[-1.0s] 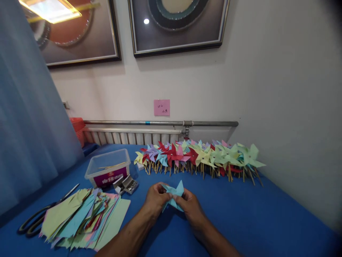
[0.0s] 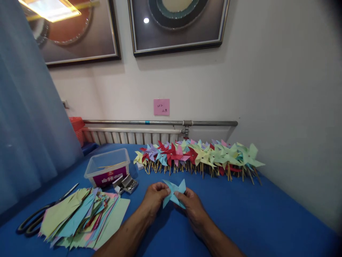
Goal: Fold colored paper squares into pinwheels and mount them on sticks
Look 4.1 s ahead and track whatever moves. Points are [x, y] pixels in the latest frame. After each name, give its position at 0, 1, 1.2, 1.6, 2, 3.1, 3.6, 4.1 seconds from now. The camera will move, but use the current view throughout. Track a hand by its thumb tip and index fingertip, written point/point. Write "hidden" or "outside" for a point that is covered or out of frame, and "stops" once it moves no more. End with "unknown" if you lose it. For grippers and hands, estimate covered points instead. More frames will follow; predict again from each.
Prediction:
left hand: [172, 188]/[168, 190] [172, 185]/[167, 188] [171, 186]/[165, 190] [169, 185]/[167, 190] [171, 192]/[174, 185] [134, 159]/[136, 157] unknown

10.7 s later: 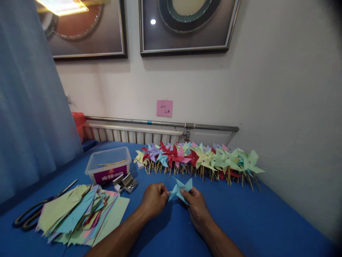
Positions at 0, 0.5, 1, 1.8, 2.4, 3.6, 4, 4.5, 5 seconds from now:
light blue paper pinwheel: [180, 191] [180, 189] [180, 189] [181, 189] [184, 184] [180, 173] [180, 175] [177, 172] [179, 175]
thin wooden stick: [170, 192] [170, 192] [171, 192] [171, 192] [169, 193] [169, 186] [170, 187] [169, 185] [170, 188]
right hand: [179, 187]/[179, 185] [179, 187]/[180, 185] [179, 187]/[180, 188] [180, 187]/[180, 185] [184, 182]/[184, 182] [180, 184]/[180, 188] [192, 178]/[192, 183] [180, 186]/[181, 192] [197, 175]/[193, 172]

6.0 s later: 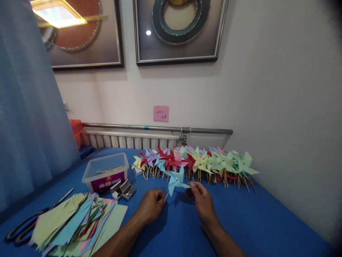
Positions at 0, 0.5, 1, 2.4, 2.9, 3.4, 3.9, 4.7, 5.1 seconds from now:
left hand: [162, 201]/[164, 203] [162, 198]/[164, 200] [162, 200]/[164, 202] [162, 198]/[164, 200] [163, 198]/[164, 200] [165, 201]/[167, 203] [166, 202]/[167, 203] [169, 202]/[169, 203] [170, 204]/[170, 204]
right hand: [190, 181]/[187, 185] [175, 191]/[172, 194] [192, 180]/[189, 178] [177, 191]/[173, 192] [174, 194]/[172, 201] [171, 199]/[171, 207] [170, 200]/[171, 208] [171, 197]/[171, 203] [173, 198]/[173, 203]

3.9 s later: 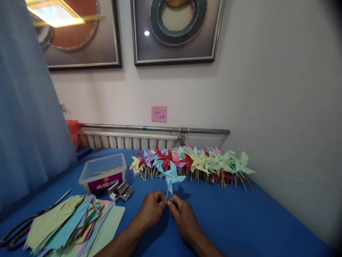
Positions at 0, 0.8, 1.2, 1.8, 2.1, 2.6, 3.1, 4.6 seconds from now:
light blue paper pinwheel: [172, 176] [173, 175] [174, 176] [216, 160] [224, 162] [220, 163] stops
thin wooden stick: [167, 195] [170, 193] [171, 193] [215, 175] [222, 175] [220, 176] [221, 177] hidden
left hand: [164, 202]/[164, 204] [167, 202]/[167, 203] [168, 205]/[168, 205] [166, 205]/[166, 208] [167, 207]/[168, 210] [167, 209]/[168, 212] stops
right hand: [168, 200]/[169, 209] [169, 197]/[168, 203] [171, 198]/[171, 203] [213, 179]/[211, 182] [219, 178]/[217, 180] [218, 179]/[216, 181] [220, 180]/[219, 181] [172, 210]/[177, 218]

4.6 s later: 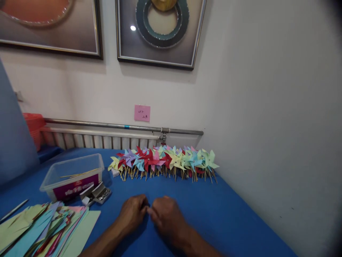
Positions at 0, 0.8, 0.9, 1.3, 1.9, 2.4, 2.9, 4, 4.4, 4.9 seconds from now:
pale yellow paper square: [18, 227] [18, 227] [18, 227] [18, 227] [18, 227] outside outside [147, 184] [151, 194] [146, 191]
left hand: [145, 206]/[146, 209] [144, 205]/[145, 206] [144, 204]/[145, 205] [145, 209]/[145, 208] [3, 246]/outside [2, 249]/[5, 252] outside/[2, 246] [142, 176]/[138, 181] [147, 188]/[144, 192] [143, 184]/[139, 188]
right hand: [149, 206]/[154, 213] [147, 203]/[150, 212] [148, 202]/[151, 212] [148, 202]/[151, 213] [142, 205]/[150, 216] [143, 204]/[150, 215] [143, 204]/[150, 216] [161, 183]/[150, 189] [152, 188]/[151, 187] [158, 185]/[157, 187]

